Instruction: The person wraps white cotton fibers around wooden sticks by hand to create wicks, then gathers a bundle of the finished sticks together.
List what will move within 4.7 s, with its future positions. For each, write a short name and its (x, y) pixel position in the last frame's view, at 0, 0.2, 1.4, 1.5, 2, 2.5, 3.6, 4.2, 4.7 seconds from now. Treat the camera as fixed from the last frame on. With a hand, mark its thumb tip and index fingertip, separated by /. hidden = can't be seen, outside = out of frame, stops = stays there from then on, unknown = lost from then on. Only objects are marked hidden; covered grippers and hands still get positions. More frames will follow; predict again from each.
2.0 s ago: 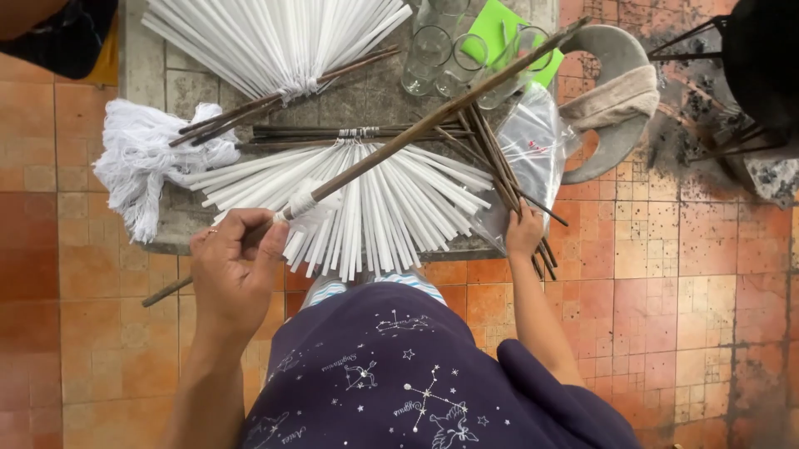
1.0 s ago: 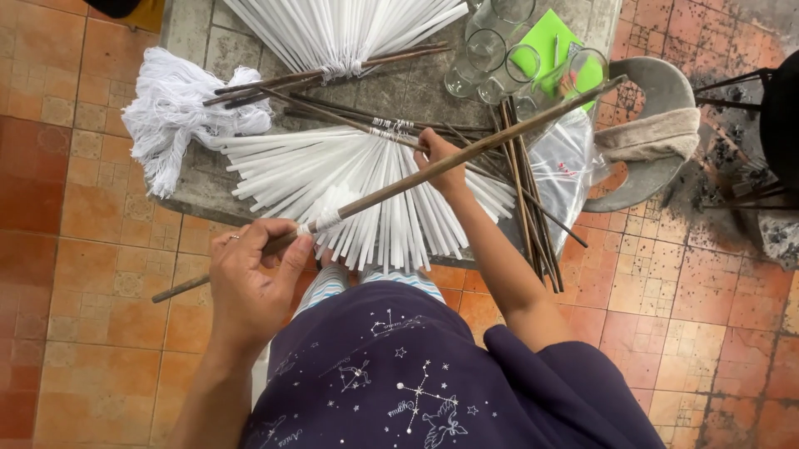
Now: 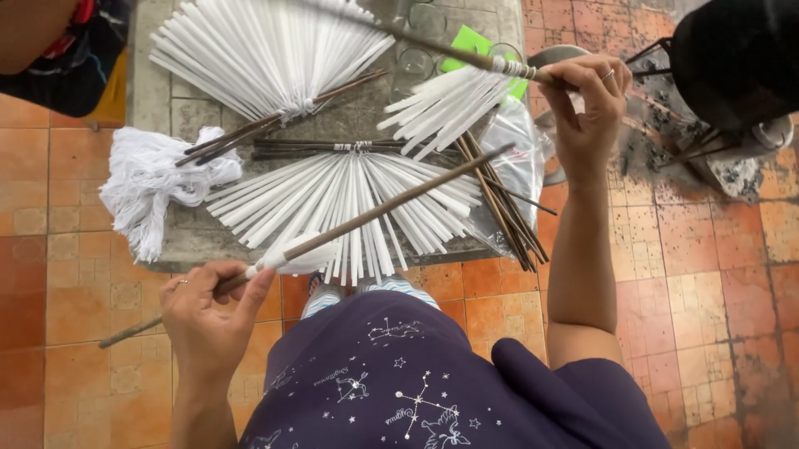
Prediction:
light brown stick with white candles: (306, 247) (319, 244) (305, 215) (303, 218) (331, 201) (395, 170) (358, 178) (352, 186) (348, 181)
brown wooden dipping stick: (499, 65) (492, 92) (513, 140) (516, 137) (475, 123) (449, 156) (488, 149) hidden hidden
bundle of bare wooden sticks: (499, 200) (499, 200) (499, 200) (499, 200) (499, 200) (499, 200) (489, 173) (482, 171) (482, 171)
left hand: (272, 274)/(249, 280) (283, 266)/(263, 277) (279, 229)/(245, 238) (279, 233)/(250, 244) (296, 216)/(281, 224) (341, 207)/(339, 213) (311, 218)/(304, 225) (310, 222)/(302, 228) (313, 216)/(302, 222)
right hand: (536, 78)/(545, 73) (536, 95)/(541, 91) (526, 129)/(528, 117) (530, 134)/(529, 119) (509, 139)/(500, 117) (481, 198)/(475, 190) (487, 182)/(495, 177) (453, 178)/(465, 154) (366, 156)/(368, 147)

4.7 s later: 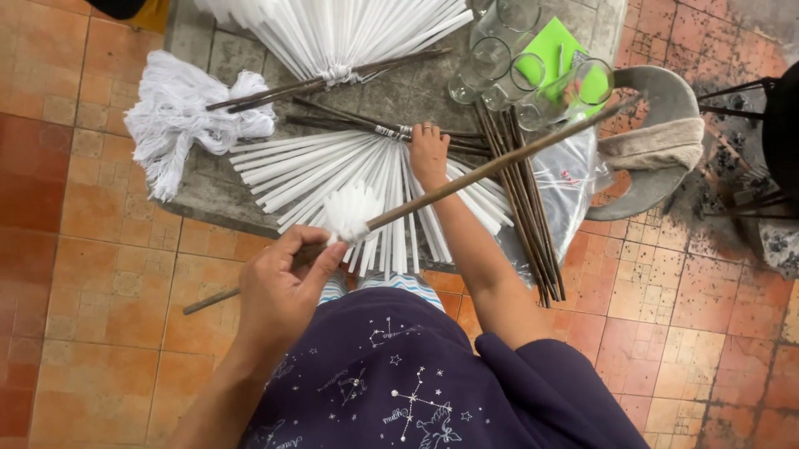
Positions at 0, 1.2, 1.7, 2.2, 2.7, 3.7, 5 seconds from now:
light brown stick with white candles: (393, 215) (395, 206) (409, 193) (381, 198) (387, 215) (389, 234) (297, 196)
dark stick with white candles: hidden hidden hidden (398, 130) (403, 131) (407, 134) (523, 128)
thin bare wooden stick: (418, 137) (469, 163) (485, 159) (547, 185) stops
left hand: (346, 247)/(332, 247) (352, 253)/(337, 250) (362, 248)/(353, 247) (349, 259)/(339, 260) (357, 272)/(343, 271) (343, 295)/(338, 292) (294, 265)/(324, 249)
right hand: (411, 144)/(416, 136) (507, 194)/(510, 192) (503, 178)/(508, 166) (431, 146)/(437, 134) (425, 143)/(427, 139) (422, 149)/(425, 142) (549, 173)/(545, 158)

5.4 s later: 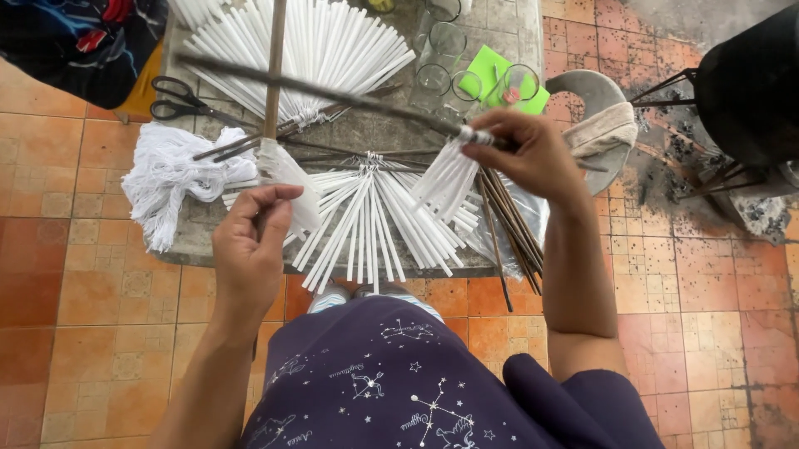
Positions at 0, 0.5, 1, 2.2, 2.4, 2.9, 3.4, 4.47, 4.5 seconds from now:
light brown stick with white candles: (270, 150) (337, 139) (322, 142) (332, 154) (341, 151) (345, 145) (346, 142) (347, 149) (348, 149)
dark stick with white candles: (449, 128) (350, 188) (344, 179) (358, 202) (363, 202) (375, 194) (382, 189) (386, 194) (386, 194)
left hand: (283, 204)/(300, 194) (376, 212)/(364, 190) (346, 210)/(342, 193) (372, 220)/(349, 208) (376, 214)/(356, 216) (380, 219)/(361, 213) (371, 200)/(360, 200) (378, 214)/(373, 206) (378, 214)/(373, 206)
right hand: (468, 153)/(464, 137) (383, 219)/(374, 198) (365, 214)/(358, 202) (387, 223)/(377, 202) (377, 225)/(375, 202) (400, 220)/(394, 205) (400, 210)/(399, 205) (407, 218)/(405, 207) (407, 219)/(407, 208)

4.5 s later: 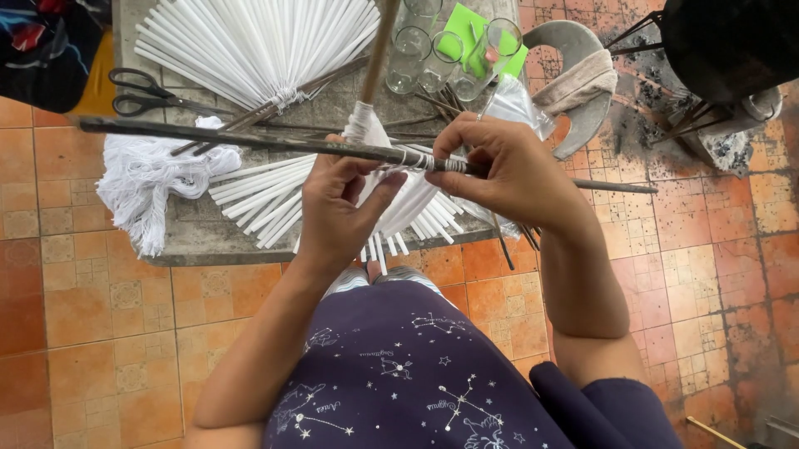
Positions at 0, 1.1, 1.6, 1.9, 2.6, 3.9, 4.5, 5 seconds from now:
light brown stick with white candles: (362, 115) (359, 116) (349, 115) (348, 118) (360, 118) (396, 130) (384, 117) (374, 150)
dark stick with white candles: (406, 158) (393, 140) (394, 167) (412, 162) (412, 162) (410, 150) (416, 147) (440, 146)
left hand: (400, 180)/(393, 172) (384, 184)/(387, 164) (385, 174)/(377, 169) (393, 191)/(375, 184) (404, 176)/(392, 178) (383, 185)/(396, 203) (396, 180)/(399, 174) (344, 204)/(345, 166)
right hand: (434, 180)/(432, 169) (424, 171)/(417, 162) (429, 186)/(423, 179) (459, 184)/(456, 179) (452, 184)/(453, 172) (425, 180)/(418, 172) (440, 161)/(436, 149) (492, 72)/(506, 73)

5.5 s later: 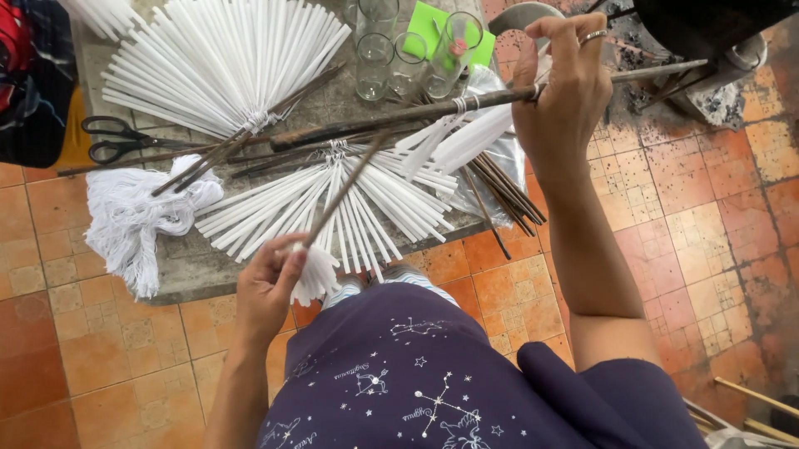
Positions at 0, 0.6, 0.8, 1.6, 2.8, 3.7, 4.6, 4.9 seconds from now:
light brown stick with white candles: (318, 231) (346, 137) (341, 131) (345, 144) (329, 156) (324, 164) (339, 243) (339, 240)
dark stick with white candles: (474, 102) (417, 161) (408, 155) (399, 133) (382, 145) (380, 152) (511, 130) (509, 128)
left hand: (301, 256)/(308, 239) (389, 195)/(380, 164) (380, 188)/(372, 177) (369, 187)/(374, 172) (350, 197)/(355, 198) (344, 205)/(348, 189) (301, 274)/(308, 265) (303, 268)/(310, 264)
right hand: (538, 41)/(534, 40) (437, 172)/(421, 153) (431, 170)/(422, 151) (422, 154)/(419, 140) (407, 165)/(402, 147) (397, 167)/(390, 146) (560, 93)/(551, 78) (555, 92)/(546, 76)

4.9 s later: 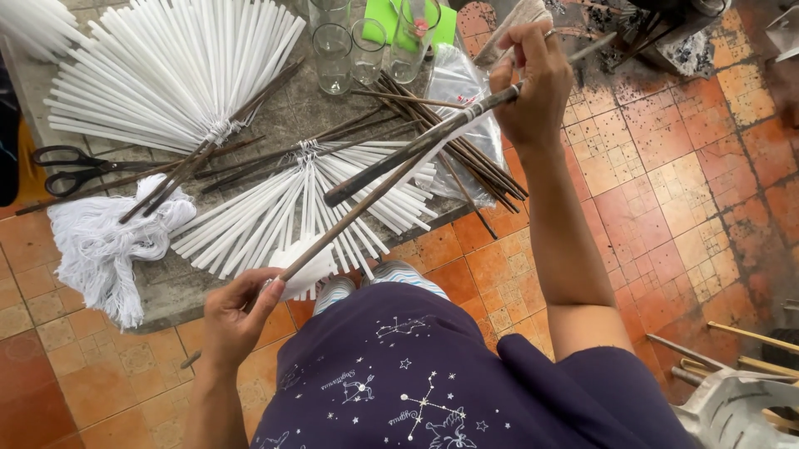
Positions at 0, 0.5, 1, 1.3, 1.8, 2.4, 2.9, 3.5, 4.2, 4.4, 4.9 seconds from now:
light brown stick with white candles: (315, 249) (306, 239) (350, 206) (352, 174) outside (201, 103) (195, 116) stops
dark stick with white candles: (472, 114) (443, 123) (334, 222) (393, 210) (431, 214) (384, 227) (338, 242) (308, 283) (297, 212) (284, 194) (302, 190)
thin bare wooden stick: (422, 101) (422, 101) (422, 101) (422, 101) (422, 101) (422, 101) (422, 101) (422, 101) (422, 101) (422, 101) (436, 116)
bundle of bare wooden sticks: (459, 147) (459, 147) (459, 147) (459, 147) (459, 147) (459, 147) (459, 147) (459, 147) (459, 147) (459, 147) (444, 130)
left hand: (280, 285)/(286, 280) (268, 276)/(269, 268) (301, 261)/(284, 253) (284, 228)/(253, 216) outside (140, 112)/(137, 100) unknown
right hand: (513, 71)/(503, 55) (433, 109)/(430, 103) (364, 229)/(334, 216) (418, 237)/(394, 227) (438, 226)/(416, 223) (389, 234)/(376, 233) (334, 254)/(313, 250) (310, 294)/(296, 293) (423, 143)/(437, 119) (436, 168)/(457, 130) (434, 133)/(438, 107)

